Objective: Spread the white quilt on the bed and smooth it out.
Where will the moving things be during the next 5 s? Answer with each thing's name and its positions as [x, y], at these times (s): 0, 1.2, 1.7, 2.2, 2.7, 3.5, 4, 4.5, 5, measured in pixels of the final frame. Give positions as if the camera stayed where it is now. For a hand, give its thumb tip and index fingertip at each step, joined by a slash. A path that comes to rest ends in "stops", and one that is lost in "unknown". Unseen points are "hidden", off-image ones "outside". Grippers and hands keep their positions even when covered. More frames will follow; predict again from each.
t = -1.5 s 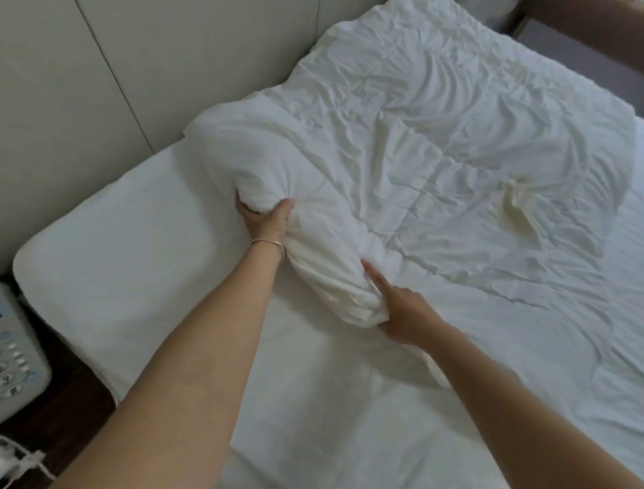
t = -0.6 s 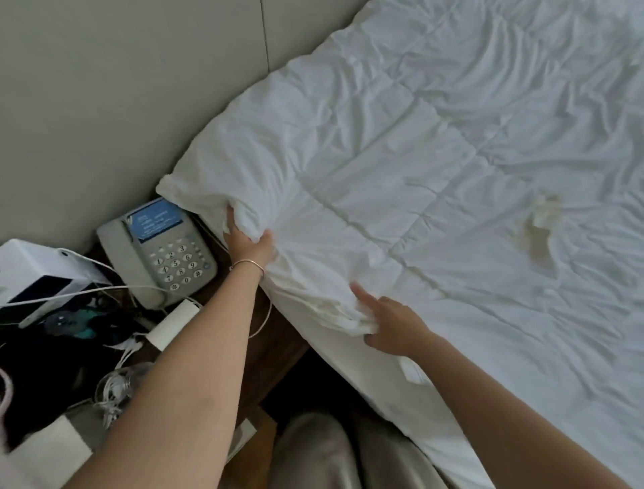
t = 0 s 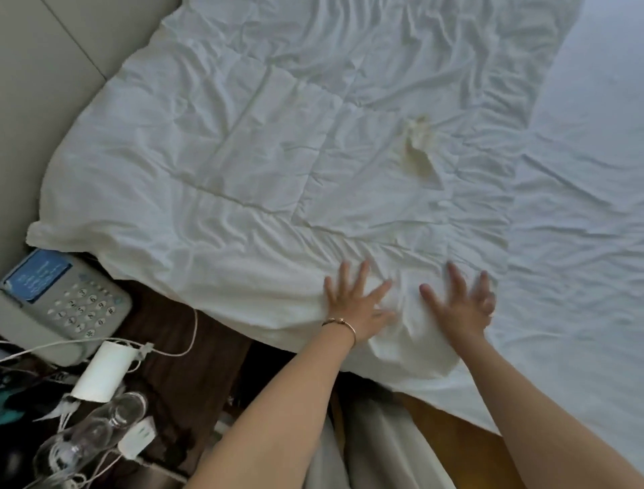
white quilt: [322, 141] [398, 167] [365, 162] [326, 124] [345, 104] [439, 143] outside outside outside
left hand: [396, 314]/[390, 279] [437, 348]/[429, 323] [321, 263]/[306, 238] [161, 179]/[78, 167] [117, 149]/[85, 137] [555, 279]/[555, 263] outside outside outside
right hand: [418, 287]/[454, 262] [493, 346]/[494, 307] [367, 279]/[356, 252] [256, 232]/[238, 211] [276, 238]/[253, 223] [567, 242]/[578, 210] outside outside outside

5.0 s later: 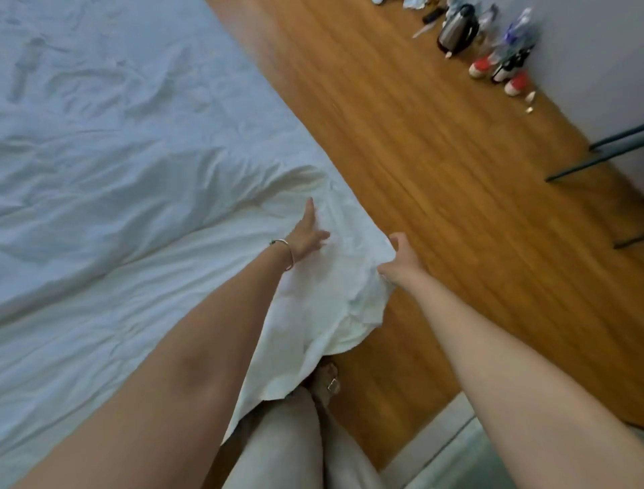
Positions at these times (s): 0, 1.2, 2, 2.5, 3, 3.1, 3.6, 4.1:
white quilt: [131, 262] [169, 123] [51, 212] [100, 163] [134, 133] [125, 131] [89, 128] [74, 74]
left hand: [324, 236]/[310, 197] [320, 164]/[312, 172] [112, 134]/[98, 160] [216, 66]/[192, 54] [207, 62]/[212, 69] [182, 54]/[189, 58] [54, 28]/[70, 76] outside
right hand: [375, 264]/[382, 242] [347, 113]/[338, 115] [132, 112]/[91, 115] [140, 62]/[133, 94] outside/[168, 51] outside/[144, 53] [33, 32]/[70, 95] outside/[25, 5]

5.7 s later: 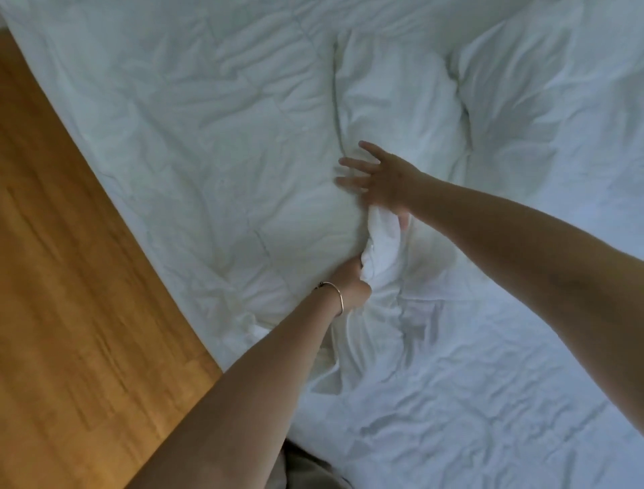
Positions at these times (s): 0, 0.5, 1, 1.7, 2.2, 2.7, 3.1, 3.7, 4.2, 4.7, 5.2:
white quilt: [282, 141] [344, 167] [373, 297] [403, 384] outside outside outside outside outside outside outside
left hand: [357, 284]/[374, 267] [392, 401]/[416, 353] outside outside outside outside outside outside outside outside outside
right hand: [397, 215]/[361, 200] [444, 392]/[466, 351] outside outside outside outside outside outside outside outside outside

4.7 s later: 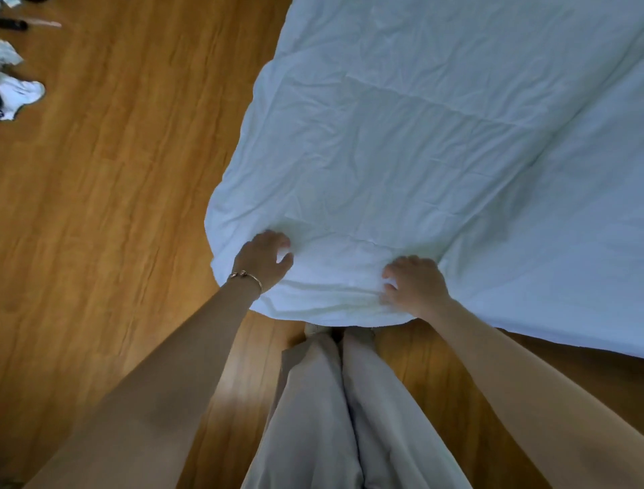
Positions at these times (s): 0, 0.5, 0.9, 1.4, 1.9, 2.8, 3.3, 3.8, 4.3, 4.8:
white quilt: [413, 131] [459, 123] [523, 99] [583, 65] [584, 61] outside outside outside outside outside
left hand: [292, 253]/[290, 238] [392, 261]/[373, 227] [556, 237]/[505, 232] [625, 144]/[584, 155] [640, 168]/outside outside outside outside outside outside
right hand: [387, 283]/[386, 274] [496, 257]/[492, 258] [583, 219]/[550, 195] [632, 171]/[620, 135] outside/[623, 116] outside outside outside outside outside

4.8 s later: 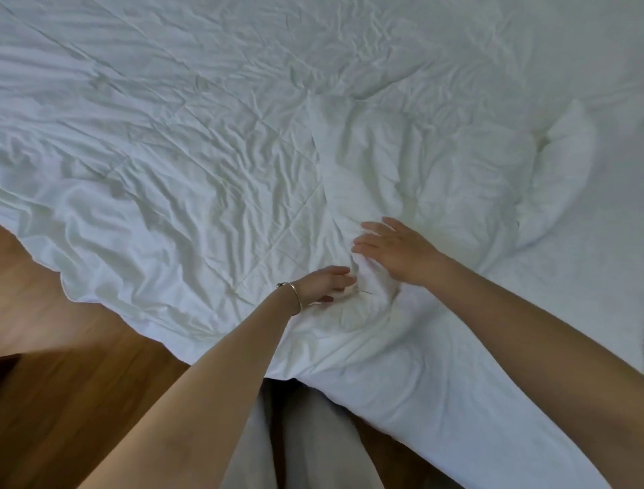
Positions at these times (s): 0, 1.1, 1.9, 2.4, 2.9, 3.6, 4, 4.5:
white quilt: [292, 151] [399, 206] [497, 268] [550, 261] [568, 349] [568, 347] [570, 272] [639, 129]
left hand: [358, 284]/[352, 274] [490, 401]/[472, 340] [552, 387]/[548, 367] [585, 342]/[609, 310] outside [629, 392]/[631, 363] [607, 315]/[619, 305] outside
right hand: [381, 253]/[351, 246] [500, 405]/[526, 335] [557, 441]/[588, 433] [570, 389]/[612, 397] [633, 456]/[629, 458] [591, 435]/[609, 432] [608, 393]/[600, 403] outside

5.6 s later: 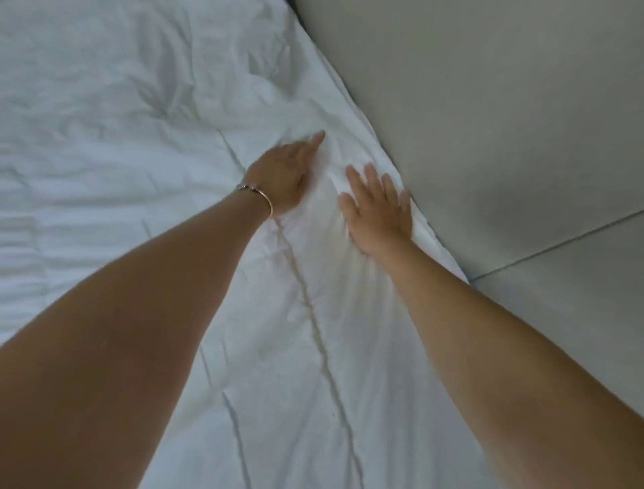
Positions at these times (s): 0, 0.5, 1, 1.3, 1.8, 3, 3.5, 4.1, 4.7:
white quilt: [181, 212] [181, 107] [226, 83] [210, 75] [196, 78] [136, 120] [184, 123] [148, 234] [192, 328]
left hand: [302, 171]/[315, 128] [294, 81]/[292, 57] [293, 68]/[296, 42] [270, 37]/[263, 17] [258, 9]/[253, 5] [220, 98]/[206, 78] [218, 100]/[203, 75] [261, 283]/[232, 252] [253, 272]/[219, 238]
right hand: [346, 196]/[349, 169] [351, 201]/[357, 180] [345, 176]/[342, 163] [247, 81]/[286, 66] [265, 55]/[275, 46] [253, 32]/[258, 11] [255, 166]/[262, 136] [258, 163]/[267, 137] [292, 377]/[308, 327]

